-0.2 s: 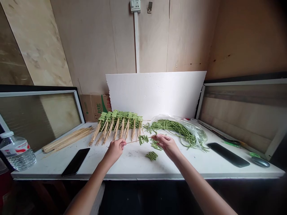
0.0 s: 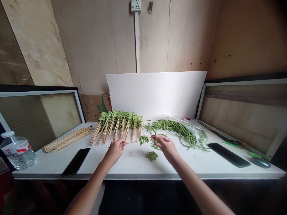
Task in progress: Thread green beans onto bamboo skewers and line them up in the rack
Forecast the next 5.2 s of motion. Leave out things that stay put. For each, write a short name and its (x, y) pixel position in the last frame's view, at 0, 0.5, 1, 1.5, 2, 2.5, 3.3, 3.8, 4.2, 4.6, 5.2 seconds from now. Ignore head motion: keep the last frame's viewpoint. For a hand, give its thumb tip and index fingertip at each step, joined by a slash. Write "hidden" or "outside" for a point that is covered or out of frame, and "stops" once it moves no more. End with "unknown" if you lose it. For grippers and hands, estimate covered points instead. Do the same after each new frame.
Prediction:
cut green bean piece: hidden hidden hidden hidden (155, 150) (161, 137) (157, 136) (157, 136) (155, 137) (153, 139) hidden
right hand: (157, 135)/(155, 136) (156, 136)/(154, 137) (151, 141)/(151, 137) (153, 154)/(157, 154) (152, 151)/(158, 153) (161, 135)/(161, 138) (159, 134)/(156, 138) (158, 134)/(156, 137) (158, 134)/(156, 137) (155, 136)/(154, 137) (155, 149)/(160, 150)

